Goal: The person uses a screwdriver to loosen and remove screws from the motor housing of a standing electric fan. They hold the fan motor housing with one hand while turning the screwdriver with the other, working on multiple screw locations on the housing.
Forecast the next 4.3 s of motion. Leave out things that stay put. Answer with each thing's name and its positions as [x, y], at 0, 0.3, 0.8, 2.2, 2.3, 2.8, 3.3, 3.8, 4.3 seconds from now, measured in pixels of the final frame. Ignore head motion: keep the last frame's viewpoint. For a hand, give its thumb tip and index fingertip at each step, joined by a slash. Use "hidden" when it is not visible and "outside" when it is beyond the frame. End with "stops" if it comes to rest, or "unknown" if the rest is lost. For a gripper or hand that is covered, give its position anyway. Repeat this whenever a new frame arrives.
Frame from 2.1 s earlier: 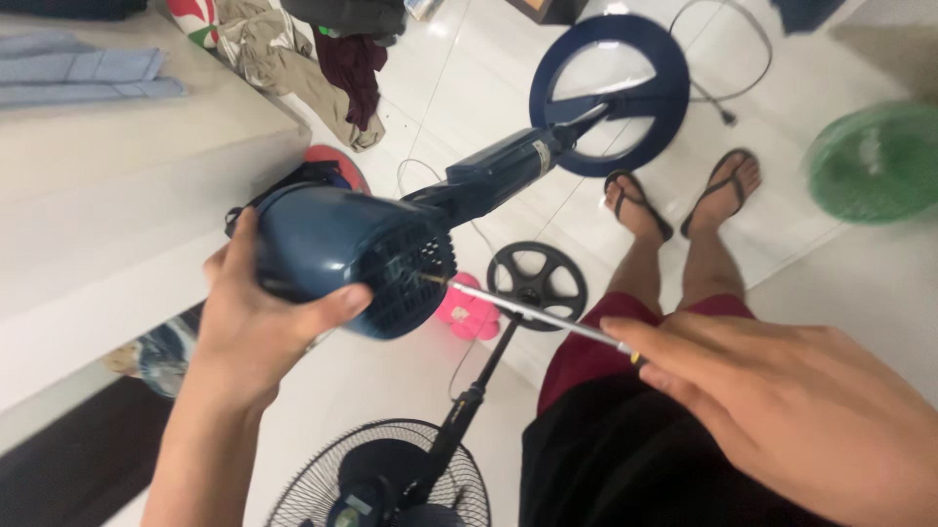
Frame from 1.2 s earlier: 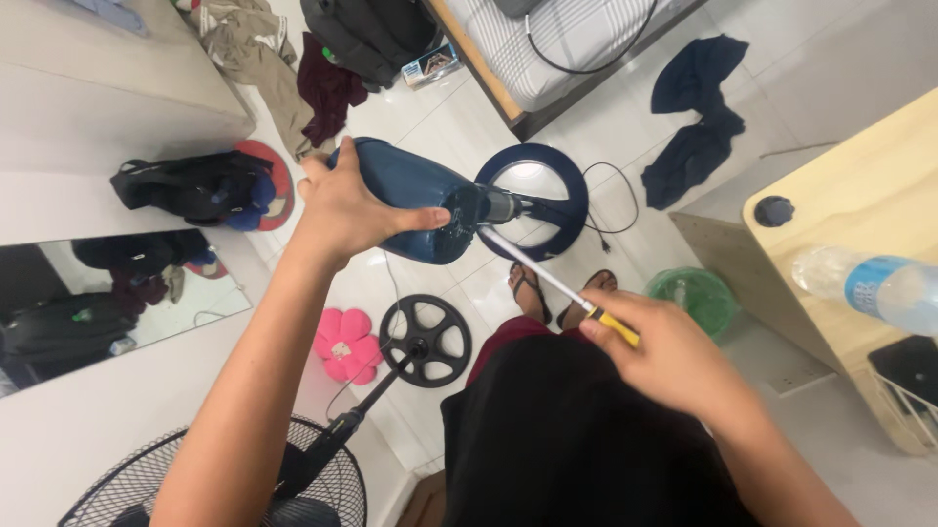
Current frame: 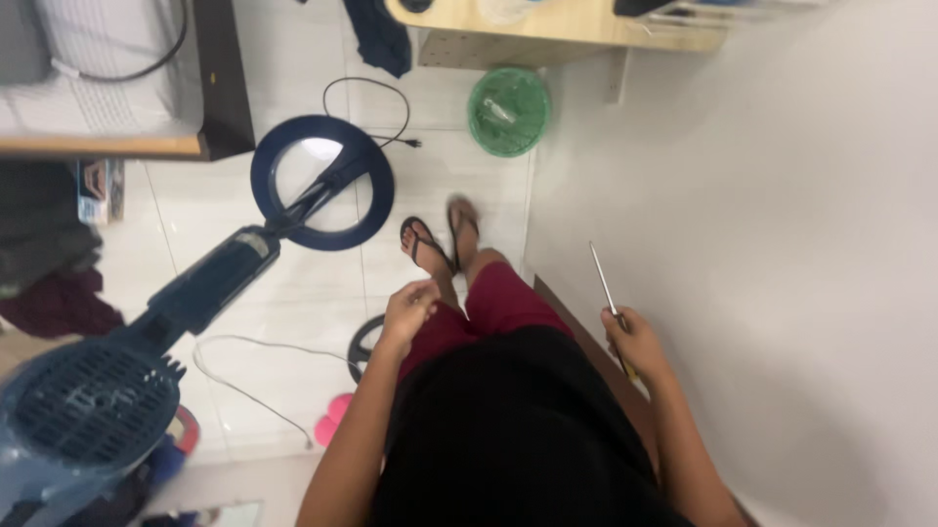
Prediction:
yellow and black screwdriver: [614, 312] [588, 288] [578, 223] [508, 257] [517, 258] [503, 186] [510, 187] [513, 199] [547, 198]
left hand: [438, 293]/[441, 285] [436, 266]/[440, 258] [418, 252]/[419, 251] [558, 177]/[552, 171] [558, 183]/[554, 178] [565, 176]/[566, 169] [576, 247]/[577, 245] [565, 268]/[567, 266] [567, 252]/[563, 250]
right hand: [604, 315]/[603, 319] [579, 291]/[576, 294] [574, 228]/[566, 228] [537, 249]/[524, 242] [540, 254]/[529, 246] [517, 197]/[515, 186] [514, 187]/[513, 182] [517, 201]/[517, 196] [555, 192]/[545, 198]

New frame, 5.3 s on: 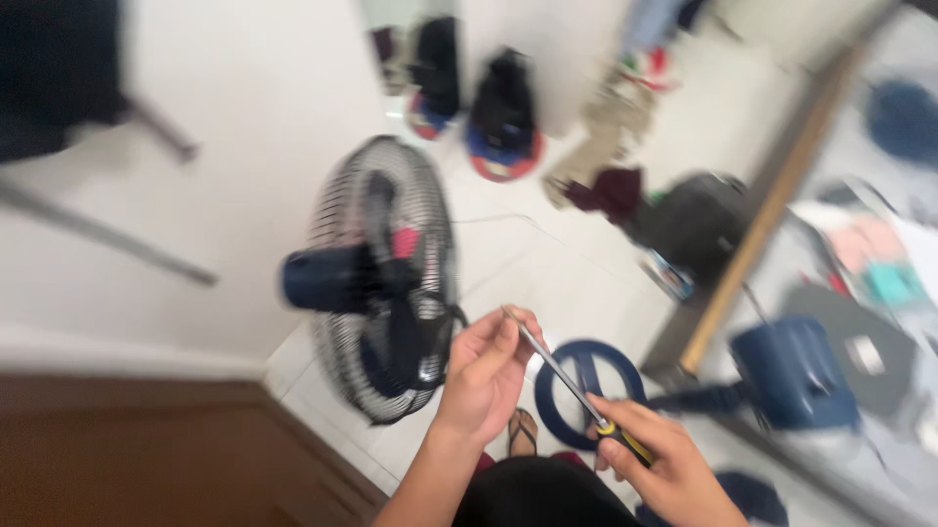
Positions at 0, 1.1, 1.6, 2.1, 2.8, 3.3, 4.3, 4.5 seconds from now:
yellow and black screwdriver: [589, 408] [671, 456] [689, 409] [684, 391] [693, 383] [707, 382] [724, 380] [725, 381]
blue standing fan with bare motor housing: [791, 375] [791, 375] [791, 375] [791, 375] [791, 375] [791, 375] [786, 235] [792, 234]
small metal screw: [507, 310] [697, 367] [683, 324] [673, 302] [666, 298] [668, 297] [661, 292] [671, 299]
left hand: [511, 324]/[530, 322] [699, 364]/[710, 372] [691, 325]/[696, 331] [681, 309]/[684, 311] [673, 302]/[677, 304] [672, 297]/[679, 307] [666, 298]/[668, 302] [676, 297]/[679, 302]
right hand: [603, 451]/[592, 406] [669, 479]/[670, 454] [687, 425]/[686, 402] [684, 407]/[682, 385] [695, 399]/[692, 378] [711, 401]/[706, 378] [728, 404]/[735, 393] [730, 403]/[738, 391]

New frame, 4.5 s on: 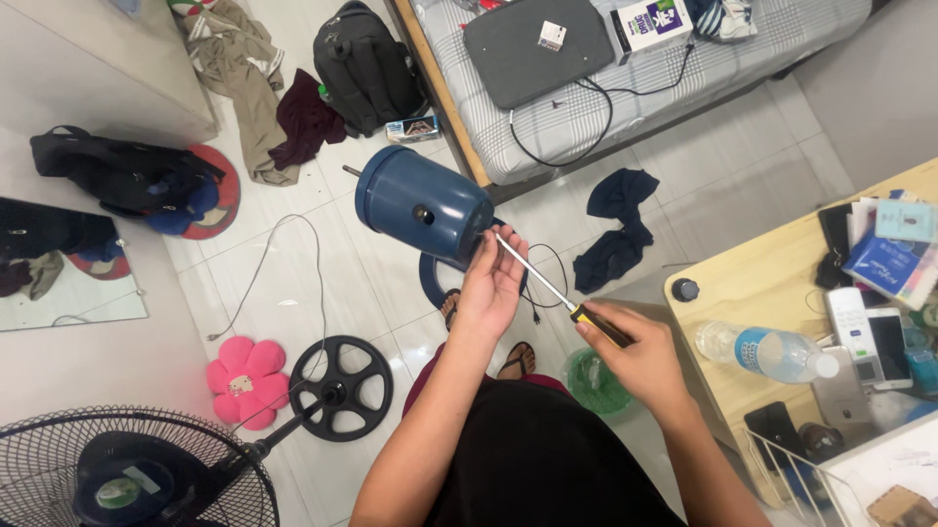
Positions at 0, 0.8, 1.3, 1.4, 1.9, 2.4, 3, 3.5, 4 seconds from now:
yellow and black screwdriver: [566, 303] [554, 334] [540, 360] [539, 361] [529, 361] [529, 358] [526, 352] [534, 345] [532, 340]
small metal screw: [492, 231] [473, 266] [465, 271] [464, 270] [464, 268] [463, 267] [464, 263] [462, 263] [459, 257]
left hand: [486, 237]/[497, 233] [468, 265]/[484, 270] [461, 274]/[482, 278] [462, 274]/[482, 277] [461, 271]/[478, 270] [459, 272]/[476, 269] [459, 268]/[476, 266] [457, 266]/[472, 265] [454, 262]/[471, 262]
right hand: [580, 327]/[584, 302] [569, 359]/[569, 334] [554, 384]/[555, 360] [552, 386]/[554, 361] [543, 386]/[542, 361] [541, 382]/[541, 357] [533, 387]/[540, 353] [545, 379]/[553, 348] [549, 370]/[556, 342]

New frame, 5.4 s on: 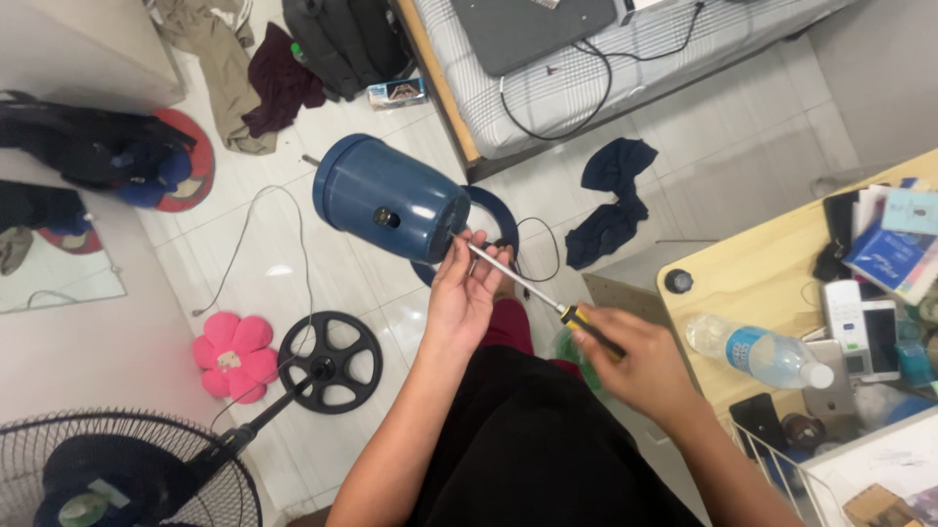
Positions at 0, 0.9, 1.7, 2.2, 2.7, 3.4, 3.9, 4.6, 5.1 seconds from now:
yellow and black screwdriver: [554, 305] [548, 303] [540, 324] [541, 323] [538, 343] [535, 342] [534, 342] [531, 345] [519, 347]
small metal screw: [456, 236] [448, 239] [450, 245] [449, 250] [439, 266] [443, 255] stops
left hand: [456, 241]/[469, 234] [448, 245]/[462, 241] [449, 248]/[462, 244] [448, 251]/[463, 248] [385, 283]/[437, 264] [381, 250]/[435, 229] stops
right hand: [576, 334]/[578, 305] [578, 320]/[564, 311] [563, 345]/[555, 328] [561, 355]/[560, 332] [558, 363]/[550, 342] [555, 362]/[547, 343] [553, 359]/[546, 340] [547, 367]/[555, 345] [541, 359]/[528, 375]

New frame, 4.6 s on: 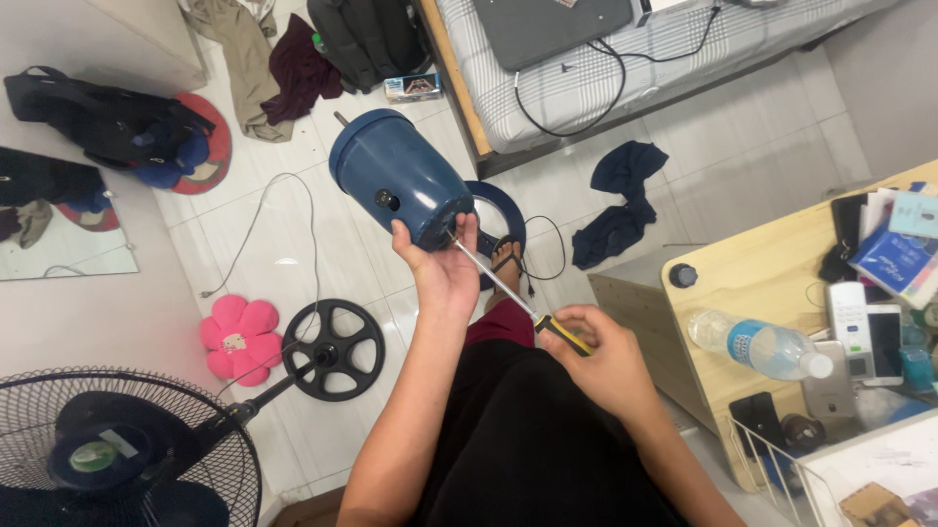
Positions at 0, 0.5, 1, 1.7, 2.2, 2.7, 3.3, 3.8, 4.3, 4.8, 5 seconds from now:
yellow and black screwdriver: [532, 315] [521, 319] [526, 322] [527, 316] [527, 308] [529, 301] [535, 304] [535, 305] [529, 292] [543, 308] [538, 304]
blue standing fan with bare motor housing: [400, 176] [400, 172] [402, 172] [409, 171] [418, 158] [411, 167] [412, 164] [412, 165] [411, 163] [416, 168] [417, 168]
small metal screw: [450, 236] [451, 231] [451, 230] [455, 223] [459, 214] [456, 213] [454, 215] [453, 216] hidden hidden hidden
left hand: [390, 222]/[440, 208] [390, 218]/[439, 206] [391, 218]/[443, 202] [397, 218]/[430, 200] [441, 221]/[404, 99] [440, 216]/[381, 99] [437, 216]/[389, 95] [436, 219]/[383, 95] [442, 217]/[389, 111] [441, 220]/[388, 112] [444, 225]/[389, 113]
right hand: [546, 336]/[556, 316] [541, 330]/[528, 347] [538, 338]/[525, 344] [535, 338]/[536, 325] [538, 330]/[535, 319] [537, 340]/[547, 307] [555, 303]/[536, 318] [545, 326]/[545, 310] [556, 296]/[537, 308] [556, 324]/[548, 296] [550, 321]/[542, 294]

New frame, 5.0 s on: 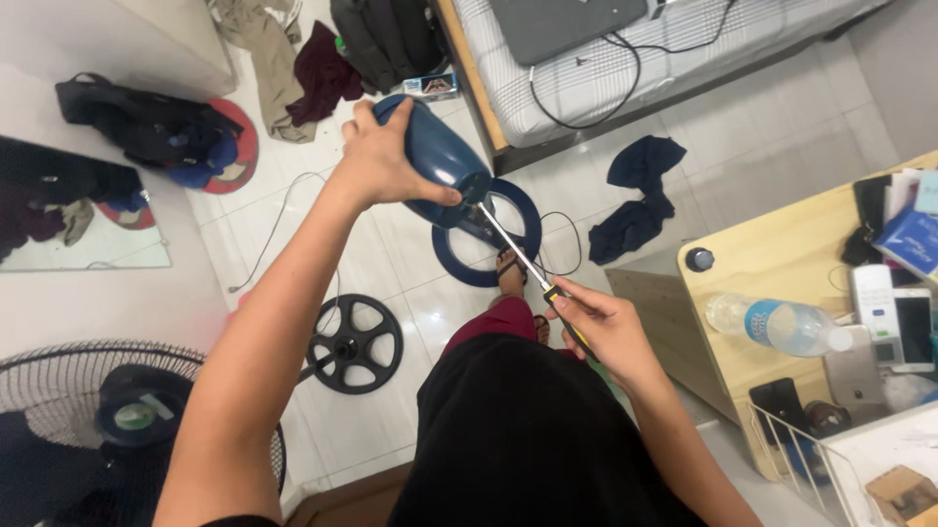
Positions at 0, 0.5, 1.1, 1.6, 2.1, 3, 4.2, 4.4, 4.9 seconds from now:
yellow and black screwdriver: [547, 287] [545, 288] [545, 289] [545, 289] [554, 279] [531, 301] [538, 298] [542, 291] [547, 296]

